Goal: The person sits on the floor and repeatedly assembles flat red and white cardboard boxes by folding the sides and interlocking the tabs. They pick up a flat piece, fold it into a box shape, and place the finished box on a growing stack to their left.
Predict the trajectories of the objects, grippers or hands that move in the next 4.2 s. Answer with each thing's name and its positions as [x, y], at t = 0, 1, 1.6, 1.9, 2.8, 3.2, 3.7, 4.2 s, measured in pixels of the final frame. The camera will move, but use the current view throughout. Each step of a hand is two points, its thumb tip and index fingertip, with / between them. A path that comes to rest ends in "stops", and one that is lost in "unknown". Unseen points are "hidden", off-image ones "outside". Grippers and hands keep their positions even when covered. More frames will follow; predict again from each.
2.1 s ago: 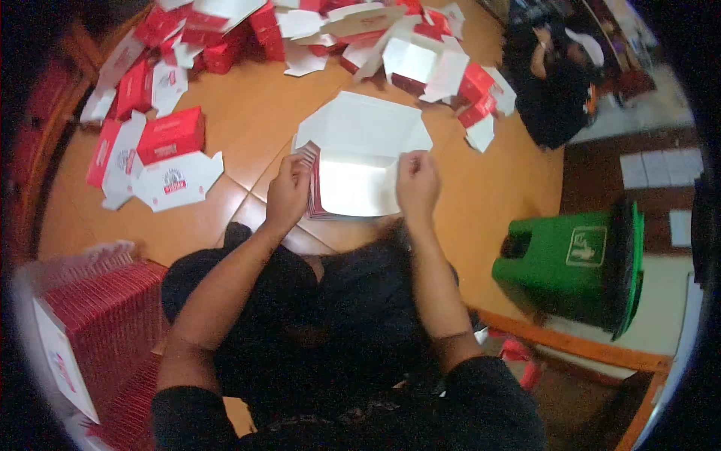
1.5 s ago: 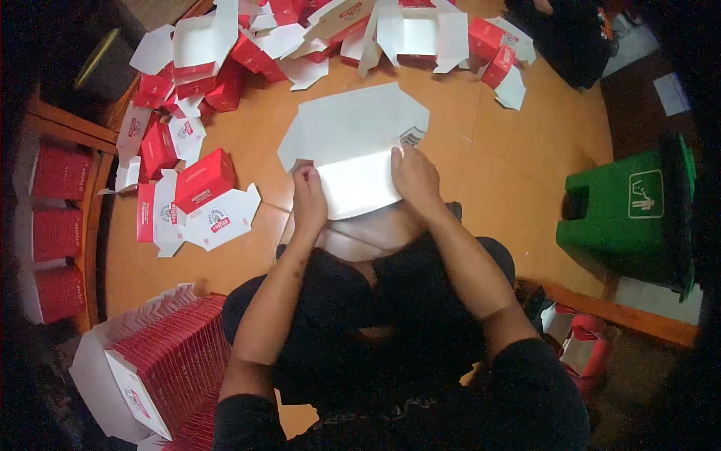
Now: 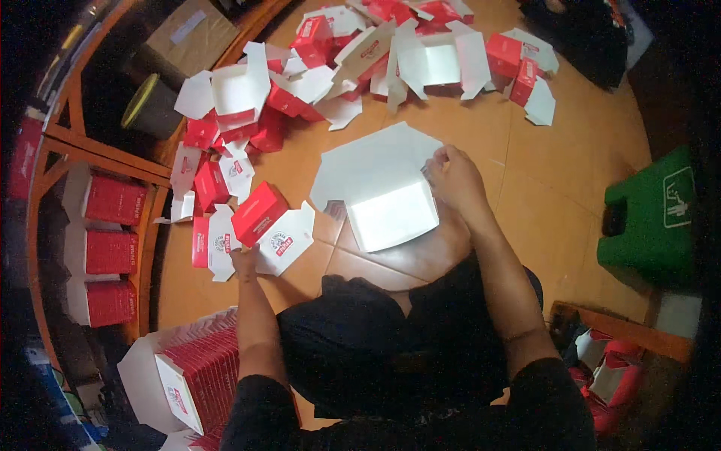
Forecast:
stack of nested open boxes: [383, 197] [377, 232] [377, 232] [377, 232] [377, 232] [368, 214] [389, 213] [388, 210]
red and white cardboard box: [381, 189] [371, 215] [371, 215] [371, 215] [371, 215] [362, 205] hidden hidden
red and white cardboard box: [270, 229] [341, 329] [354, 298] [333, 286] [386, 247] [483, 126] [427, 146] [419, 161]
left hand: [257, 244]/[236, 246] [263, 334]/[278, 325] [326, 321]/[327, 315] [285, 318]/[294, 307] [361, 294]/[344, 269] [363, 252]/[370, 235] [387, 238]/[389, 230] [398, 238]/[400, 232]
right hand: [435, 163]/[444, 157] [372, 305]/[362, 287] [395, 267]/[378, 244] [385, 282]/[366, 250] [410, 220]/[405, 191] [477, 171]/[479, 158] [452, 163]/[451, 148] [451, 166]/[452, 149]

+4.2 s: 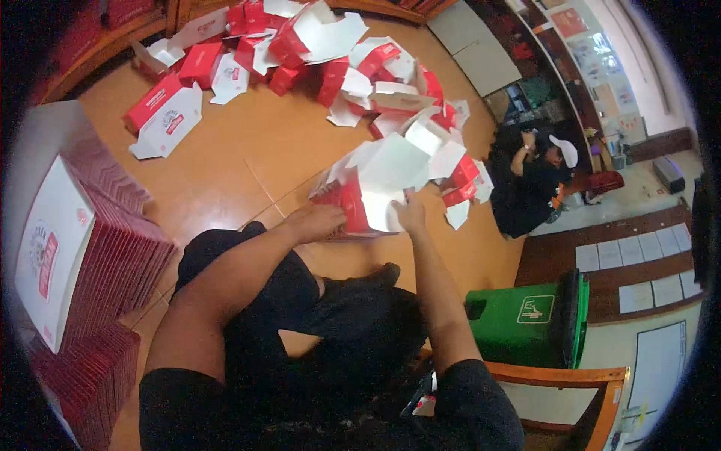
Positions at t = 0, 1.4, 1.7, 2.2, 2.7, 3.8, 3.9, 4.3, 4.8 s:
stack of nested open boxes: [344, 203] [349, 212] [363, 210] [359, 215] [360, 204] [364, 201] [376, 203] [387, 201] [387, 201]
red and white cardboard box: [381, 186] [374, 187] [370, 189] [364, 196] [362, 194] [368, 191] [380, 194] [389, 195] [389, 195]
red and white cardboard box: [164, 115] [164, 115] [164, 115] [164, 115] [164, 115] [247, 90] [284, 99] [318, 272] [317, 246]
left hand: [338, 229]/[340, 225] [329, 213]/[337, 207] [337, 208]/[334, 197] [338, 210]/[332, 187] [310, 150]/[306, 136] [204, 88]/[200, 83] [221, 101]/[222, 101] [268, 229]/[268, 227] [270, 240]/[264, 206]
right hand: [394, 204]/[401, 195] [340, 213]/[347, 220] [405, 199]/[403, 204] [389, 228]/[384, 233] [396, 230]/[399, 224] [390, 224]/[409, 210] [381, 230]/[415, 211] [352, 262]/[371, 235] [356, 237]/[347, 228]

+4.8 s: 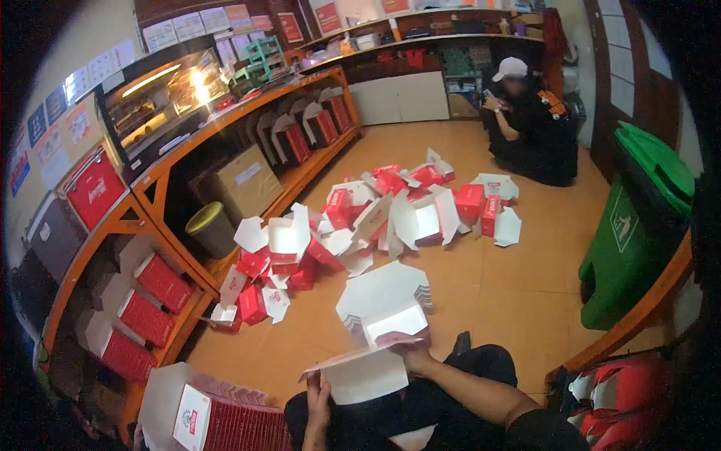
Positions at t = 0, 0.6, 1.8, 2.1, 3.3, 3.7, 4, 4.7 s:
stack of nested open boxes: [388, 307] hidden [369, 333] [370, 330] [372, 333] [378, 331] [376, 331] [381, 324]
red and white cardboard box: [386, 302] hidden [366, 304] [370, 300] hidden hidden hidden hidden
red and white cardboard box: [363, 370] [374, 336] [417, 294] [400, 307] [375, 313] [374, 318] [373, 320] [380, 319]
left hand: [325, 382]/[316, 366] [354, 356]/[351, 350] [384, 351]/[381, 346] [386, 350]/[386, 348] [372, 341]/[367, 336] [368, 332]/[357, 325] [363, 336]/[356, 328] [353, 344]/[350, 341]
right hand: [382, 348]/[378, 345] [410, 331]/[416, 315] [434, 294]/[435, 275] [434, 295]/[439, 279] [399, 303]/[408, 299] [422, 316]/[426, 316] [418, 318]/[420, 312] [431, 255]/[431, 256]

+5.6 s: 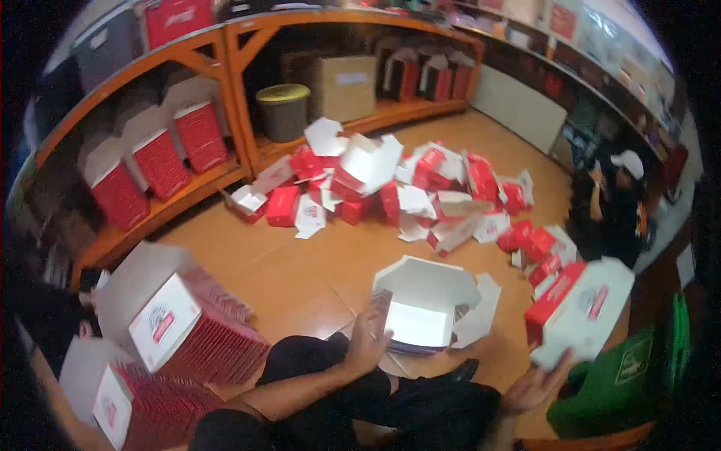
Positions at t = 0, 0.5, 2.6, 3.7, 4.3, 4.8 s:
stack of nested open boxes: [421, 310] [360, 335] [360, 335] [360, 335] [384, 331] [380, 326]
red and white cardboard box: [422, 302] [365, 325] [365, 325] [365, 325] [371, 293] [375, 295]
red and white cardboard box: [577, 310] [426, 355] [312, 371] [445, 375] [439, 291] [436, 305]
left hand: [390, 333]/[375, 311] [393, 381]/[388, 355] [285, 370]/[293, 373] [380, 369]/[378, 338] [386, 353]/[393, 341] [392, 348]/[396, 341]
right hand: [537, 364]/[560, 347] [387, 435]/[403, 415] [551, 389]/[542, 366] [459, 366]/[456, 357] [456, 312]/[466, 301] [458, 305]/[468, 294]

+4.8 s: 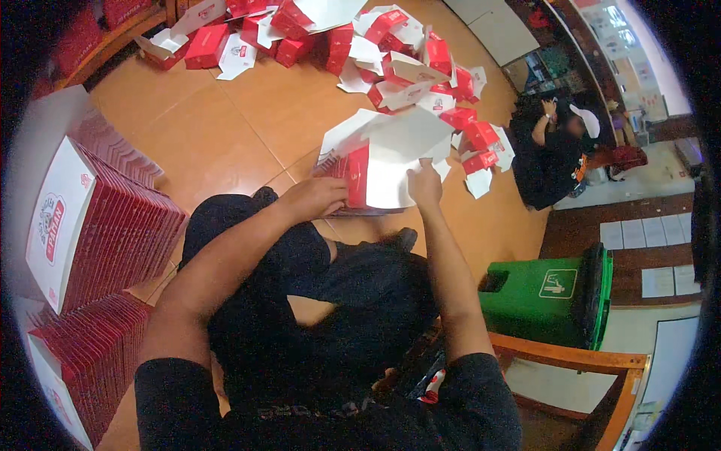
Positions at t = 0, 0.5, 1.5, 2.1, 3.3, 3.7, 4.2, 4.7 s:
stack of nested open boxes: [344, 175] [341, 174] [370, 182] [379, 177] [388, 166] [388, 166] [344, 184] [347, 179]
red and white cardboard box: [392, 163] [391, 167] [375, 161] [388, 164] [391, 158] [391, 158] [339, 132] [352, 143]
red and white cardboard box: [440, 170] [440, 170] [440, 170] [426, 173] [325, 228] [418, 216] [392, 146] [399, 162]
left hand: [339, 207]/[345, 199] [337, 210]/[345, 203] [341, 144]/[332, 151] [319, 189]/[308, 173] [254, 219]/[239, 198] [334, 224]/[320, 182] [332, 194]/[344, 187] [341, 206]/[352, 203]
right hand: [409, 170]/[421, 162] [367, 170]/[371, 173] [408, 180]/[404, 183] [432, 176]/[443, 179] [339, 211]/[321, 202] [393, 206]/[404, 191] [408, 175]/[416, 167] [419, 175]/[432, 170]

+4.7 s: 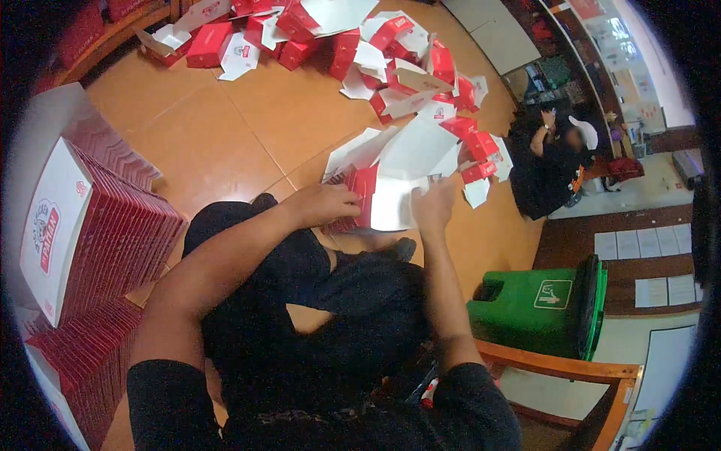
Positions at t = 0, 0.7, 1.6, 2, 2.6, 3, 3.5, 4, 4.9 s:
stack of nested open boxes: [349, 189] [348, 203] [376, 189] [376, 179] [373, 180] [397, 171] [392, 170] [392, 170] [357, 191]
red and white cardboard box: [403, 175] [396, 170] [386, 168] [382, 165] [375, 172] [399, 164] [395, 161] [395, 161] [362, 131]
red and white cardboard box: [321, 16] [321, 16] [321, 16] [321, 16] [326, 1] outside [348, 218] [364, 265] [421, 152]
red and white cardboard box: hidden hidden hidden hidden hidden hidden [374, 90] [312, 85] [312, 85]
left hand: [342, 216]/[353, 213] [339, 200]/[350, 191] [351, 182]/[348, 159] [337, 169]/[335, 153] [318, 15]/[306, 13] outside [373, 313]/[363, 303] [344, 264]/[321, 204] [344, 204]/[359, 191]
right hand: [420, 186]/[433, 181] [361, 182]/[367, 195] [423, 205]/[411, 209] [413, 208]/[415, 201] [409, 220]/[414, 207] [421, 212]/[436, 201] [354, 268]/[389, 243] [416, 277]/[397, 265] [431, 181]/[443, 170]

